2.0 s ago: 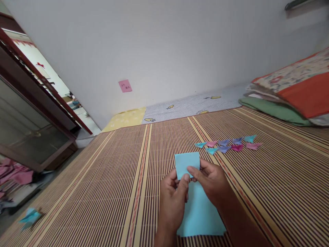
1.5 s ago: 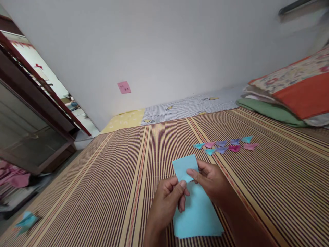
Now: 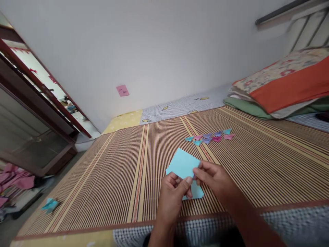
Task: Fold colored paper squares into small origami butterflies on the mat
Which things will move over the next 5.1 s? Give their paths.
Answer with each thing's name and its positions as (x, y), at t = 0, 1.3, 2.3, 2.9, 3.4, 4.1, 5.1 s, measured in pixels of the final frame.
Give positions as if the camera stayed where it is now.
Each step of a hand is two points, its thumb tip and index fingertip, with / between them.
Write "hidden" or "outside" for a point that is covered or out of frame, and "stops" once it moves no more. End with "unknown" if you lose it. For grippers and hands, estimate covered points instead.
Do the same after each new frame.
folded light blue paper: (182, 166) outside outside outside outside outside outside
left hand: (193, 176)/(192, 182) outside outside outside outside outside outside
right hand: (192, 167)/(195, 177) outside outside outside outside outside outside

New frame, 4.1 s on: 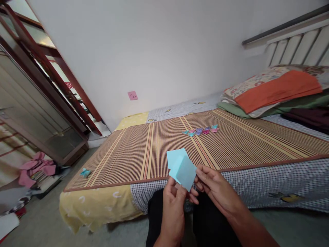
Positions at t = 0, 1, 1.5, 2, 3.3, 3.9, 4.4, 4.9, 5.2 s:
left hand: (186, 180)/(189, 180) (178, 174)/(184, 176) (183, 177)/(185, 175) (187, 180)/(189, 175) (193, 182)/(191, 174) (192, 180)/(188, 186) (188, 177)/(182, 178) (188, 179)/(184, 180) (185, 177)/(181, 178)
right hand: (194, 168)/(196, 180) (200, 189)/(186, 190) (196, 186)/(189, 191) (201, 176)/(202, 185) (202, 175)/(204, 185) (200, 174)/(203, 181) (199, 172)/(201, 180) (194, 176)/(196, 181) (197, 174)/(194, 179)

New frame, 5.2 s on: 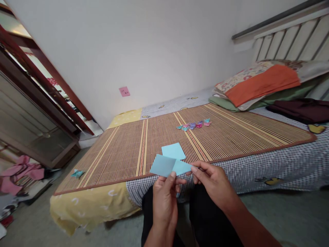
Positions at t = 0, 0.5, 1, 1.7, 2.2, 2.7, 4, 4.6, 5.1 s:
folded light blue paper: (171, 167) (180, 173) (184, 167) (180, 171) (175, 170) (171, 171) (169, 169) (167, 167) (171, 169)
left hand: (179, 171)/(175, 172) (184, 174)/(184, 173) (187, 175)/(188, 180) (185, 174)/(184, 174) (180, 171)/(178, 174) (177, 171)/(176, 171) (174, 170)/(171, 166) (173, 169)/(170, 167) (178, 171)/(175, 167)
right hand: (190, 166)/(188, 171) (187, 170)/(190, 176) (193, 165)/(195, 173) (187, 173)/(190, 179) (187, 171)/(190, 178) (192, 168)/(191, 177) (188, 171)/(189, 175) (189, 170)/(192, 182) (187, 176)/(193, 186)

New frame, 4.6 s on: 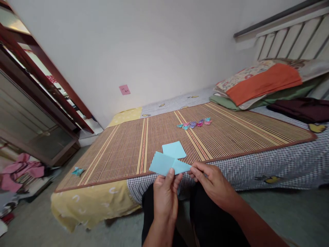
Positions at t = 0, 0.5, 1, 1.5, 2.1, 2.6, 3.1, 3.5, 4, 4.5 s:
folded light blue paper: (169, 165) (173, 167) (164, 164) (185, 166) (178, 168) (170, 165) (165, 164) (170, 165) (182, 182) (183, 178)
left hand: (175, 167)/(172, 164) (180, 168)/(176, 164) (171, 167)/(167, 165) (187, 173)/(189, 169) (184, 172)/(184, 172) (177, 170)/(175, 167) (170, 167)/(166, 167) (175, 170)/(173, 166) (174, 176)/(173, 166) (172, 174)/(175, 172)
right hand: (191, 168)/(193, 180) (188, 173)/(195, 183) (198, 168)/(200, 177) (191, 167)/(193, 174) (188, 172)/(192, 177) (187, 174)/(192, 184) (195, 165)/(190, 174) (187, 172)/(186, 172) (198, 182)/(186, 184) (198, 180)/(188, 184)

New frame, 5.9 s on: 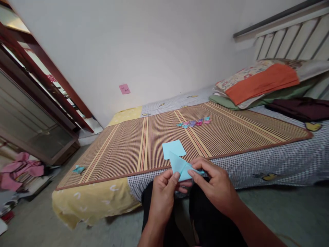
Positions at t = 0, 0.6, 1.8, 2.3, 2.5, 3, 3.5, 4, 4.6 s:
folded light blue paper: (183, 169) (185, 171) (187, 179) (187, 179) (188, 181) (188, 181) (189, 181) (188, 178) (186, 173)
left hand: (182, 170)/(188, 173) (188, 177)/(194, 182) (193, 181)/(196, 182) (192, 182)/(191, 190) (194, 183)/(192, 193) (196, 186)/(193, 194) (197, 185)/(194, 193) (193, 179)/(193, 187) (189, 174)/(190, 185)
right hand: (191, 170)/(193, 177) (193, 170)/(195, 178) (195, 176)/(198, 183) (195, 176)/(198, 182) (195, 176)/(198, 182) (195, 176)/(199, 181) (197, 176)/(201, 181) (195, 170)/(194, 162) (192, 167)/(195, 171)

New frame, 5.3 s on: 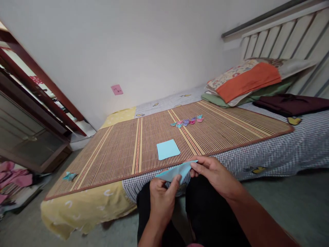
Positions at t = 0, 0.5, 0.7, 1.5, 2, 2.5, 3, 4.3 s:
folded light blue paper: (178, 172) (175, 169) (174, 169) (172, 165) (176, 168) (180, 170) (184, 173) (180, 173)
left hand: (180, 174)/(181, 183) (177, 171)/(178, 177) (178, 171)/(178, 175) (176, 168)/(174, 172) (181, 172)/(180, 176) (183, 173)/(185, 177) (190, 178)/(190, 176) (185, 172)/(183, 163)
right hand: (188, 163)/(186, 167) (184, 161)/(188, 171) (179, 166)/(186, 174) (175, 179)/(181, 184) (178, 173)/(180, 175) (194, 158)/(191, 160) (184, 170)/(187, 175) (188, 164)/(186, 171)

